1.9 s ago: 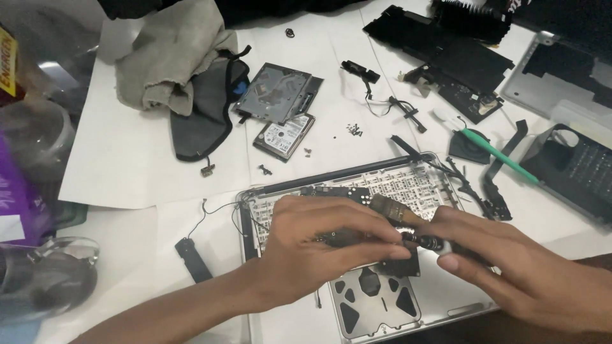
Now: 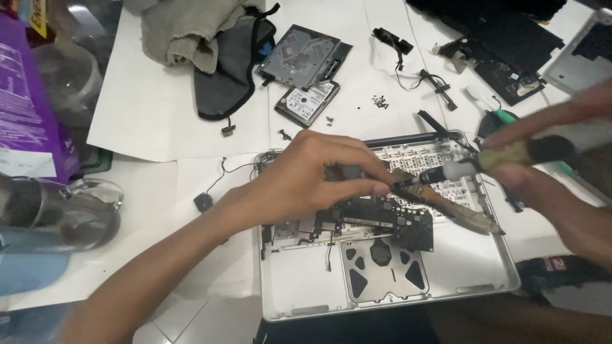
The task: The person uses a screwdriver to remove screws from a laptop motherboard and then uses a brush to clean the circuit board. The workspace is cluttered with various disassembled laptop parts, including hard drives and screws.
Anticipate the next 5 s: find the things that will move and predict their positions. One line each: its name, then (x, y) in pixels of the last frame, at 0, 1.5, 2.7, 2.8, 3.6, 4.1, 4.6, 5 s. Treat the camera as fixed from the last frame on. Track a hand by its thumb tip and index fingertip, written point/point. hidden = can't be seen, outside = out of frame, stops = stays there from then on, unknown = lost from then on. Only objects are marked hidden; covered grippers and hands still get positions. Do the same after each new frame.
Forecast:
precision screwdriver with yellow band: (497, 160) (345, 128) (358, 140) (363, 135) (332, 154) hidden hidden hidden
black laptop motherboard: (368, 212) (356, 198) (357, 201) (357, 200) (344, 199) (357, 201) stops
left hand: (384, 195)/(393, 185) (329, 208)/(327, 155) (328, 209)/(326, 159) (329, 208)/(325, 160) (330, 183)/(335, 161) (334, 173)/(331, 163) (334, 172)/(326, 161) (335, 176)/(331, 167)
right hand: (501, 183)/(489, 152) (351, 137)/(347, 85) (341, 163)/(361, 132) (332, 159)/(381, 123) (329, 156)/(334, 125) (355, 140)/(340, 142) (368, 150)/(323, 142) (370, 152)/(334, 155)

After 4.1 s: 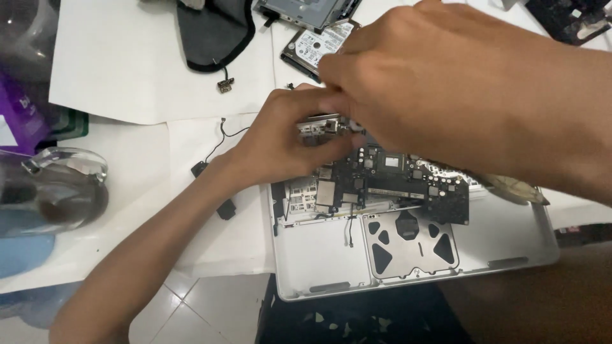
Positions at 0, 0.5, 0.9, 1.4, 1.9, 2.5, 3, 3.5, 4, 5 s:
precision screwdriver with yellow band: hidden hidden hidden (310, 44) (285, 29) (374, 65) (417, 84) (411, 74) stops
left hand: (361, 138)/(356, 126) (358, 137)/(348, 124) (359, 143)/(354, 131) (338, 100)/(323, 69) (330, 87)/(329, 60) (327, 89)/(340, 68) (355, 179)/(358, 113) (357, 190)/(354, 106) (356, 189)/(350, 115) (357, 182)/(347, 122)
right hand: (389, 96)/(369, 99) (407, 109)/(347, 99) (408, 112)/(361, 116) (390, 114)/(388, 77) (391, 70)/(390, 76) (403, 11)/(371, 32) (421, 93)/(414, 81) (374, 158)/(365, 128) (383, 149)/(368, 121) (380, 159)/(365, 117)

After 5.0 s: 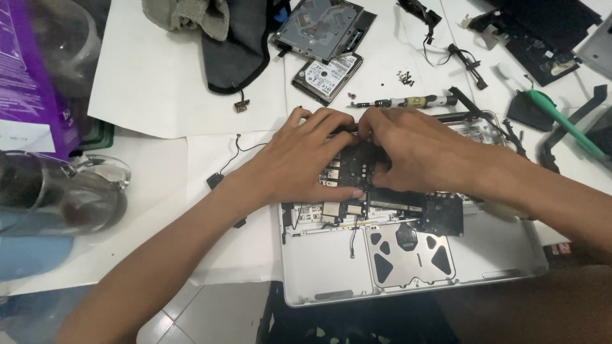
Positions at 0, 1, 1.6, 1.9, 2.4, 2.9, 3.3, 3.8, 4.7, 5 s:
precision screwdriver with yellow band: (409, 102) (409, 102) (413, 89) (430, 56) (432, 59) (407, 94) (379, 101) (373, 58) (357, 64) (375, 42)
black laptop motherboard: (390, 189) (389, 186) (389, 186) (389, 186) (389, 185) (392, 201) stops
silver laptop chassis: (405, 209) (405, 209) (405, 209) (405, 209) (405, 209) (408, 227) stops
left hand: (360, 196)/(350, 142) (360, 197)/(357, 140) (359, 196)/(357, 139) (360, 193)/(357, 139) (358, 181)/(357, 140) (358, 198)/(356, 155) (359, 196)/(353, 158) (359, 196)/(355, 159) (358, 189)/(352, 158) (357, 187)/(353, 158)
right hand: (380, 176)/(366, 139) (404, 104)/(398, 90) (426, 93)/(416, 84) (441, 61)/(434, 41) (445, 59)/(436, 45) (395, 114)/(409, 100) (369, 121)/(370, 116) (362, 84)/(369, 79) (351, 100)/(362, 89) (360, 72)/(376, 63)

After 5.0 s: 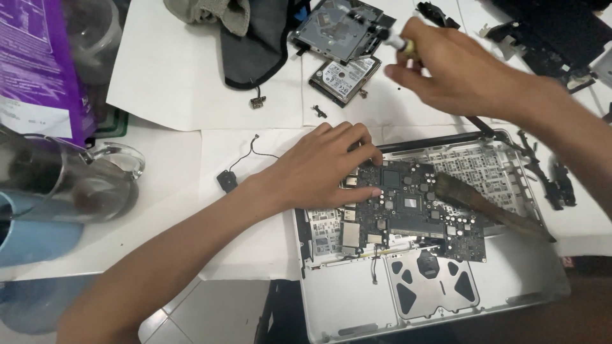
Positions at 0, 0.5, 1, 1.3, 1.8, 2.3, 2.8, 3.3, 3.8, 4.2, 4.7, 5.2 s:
precision screwdriver with yellow band: (405, 46) (484, 139) (466, 143) (465, 140) (468, 131) (457, 145) (449, 155) (449, 149) (450, 143) stops
left hand: (377, 192)/(374, 162) (381, 191)/(377, 161) (381, 191)/(378, 161) (381, 192)/(376, 162) (381, 191)/(377, 163) (390, 190)/(386, 159) (457, 169)/(457, 158) (454, 172)/(455, 162) (454, 178)/(465, 166) (442, 172)/(445, 167) (452, 179)/(434, 160) (446, 175)/(437, 166)
right hand: (387, 76)/(404, 67) (480, 149)/(495, 120) (464, 142)/(494, 110) (462, 132)/(493, 107) (462, 117)/(494, 104) (434, 147)/(448, 134) (434, 131)/(456, 127) (427, 139)/(465, 135) (425, 139)/(496, 144) (467, 156)/(456, 154) (459, 145)/(457, 150) (433, 155)/(434, 118)

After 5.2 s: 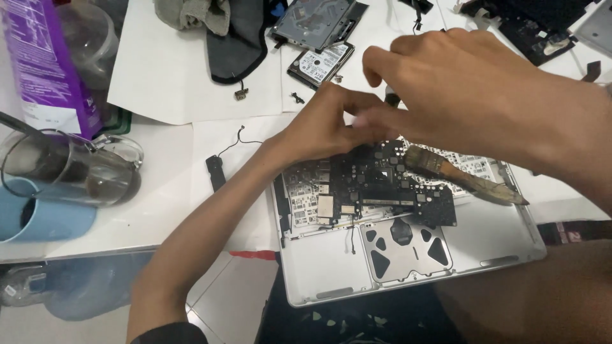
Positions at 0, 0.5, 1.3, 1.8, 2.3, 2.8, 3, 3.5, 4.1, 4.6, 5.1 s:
precision screwdriver with yellow band: (391, 101) (391, 108) (387, 110) (394, 104) (390, 97) (380, 100) (380, 100) (381, 97) (324, 40) (300, 27) (368, 58)
left hand: (394, 135)/(389, 129) (394, 140)/(392, 132) (391, 145)/(387, 129) (388, 140)/(394, 122) (386, 138)/(392, 115) (382, 139)/(384, 122) (382, 138)/(382, 122) (382, 136)/(386, 116) (352, 75)/(348, 52) (335, 62)/(330, 37) (369, 107)/(369, 83)
right hand: (376, 117)/(378, 83) (402, 120)/(384, 105) (405, 117)/(374, 107) (386, 110)/(377, 98) (383, 128)/(359, 49) (374, 117)/(369, 77) (375, 115)/(369, 77) (374, 113)/(369, 70) (357, 122)/(365, 118) (378, 63)/(395, 62) (356, 38)/(349, 37)

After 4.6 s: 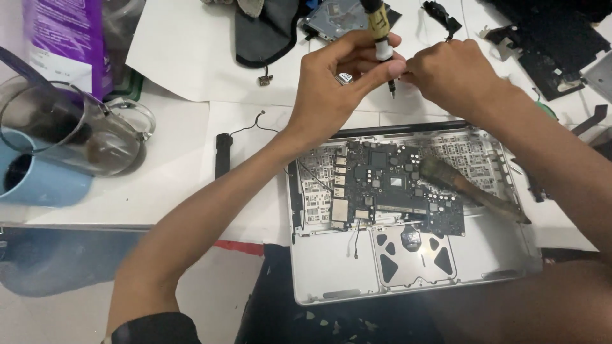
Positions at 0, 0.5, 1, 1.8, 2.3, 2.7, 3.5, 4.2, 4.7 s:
precision screwdriver with yellow band: (379, 27) (430, 68) (416, 93) (415, 112) hidden hidden (421, 111) stops
wooden-handled paintbrush: (471, 191) (471, 191) (471, 191) (471, 191) (471, 191) (471, 191) (470, 189) (439, 164) (425, 157)
left hand: (400, 67)/(397, 42) (420, 116)/(419, 93) (391, 170)/(384, 153) (386, 171)/(379, 150) (415, 142)/(412, 127) (417, 96)/(413, 83) (414, 116)/(414, 110) (393, 206)/(414, 168) (395, 204)/(391, 172)
right hand: (407, 75)/(422, 78) (416, 47)/(405, 45) (404, 115)/(411, 75) (411, 113)/(409, 100) (419, 91)/(415, 87) (409, 121)/(408, 99) (461, 193)/(468, 183) (441, 176)/(427, 150) (391, 174)/(390, 166)

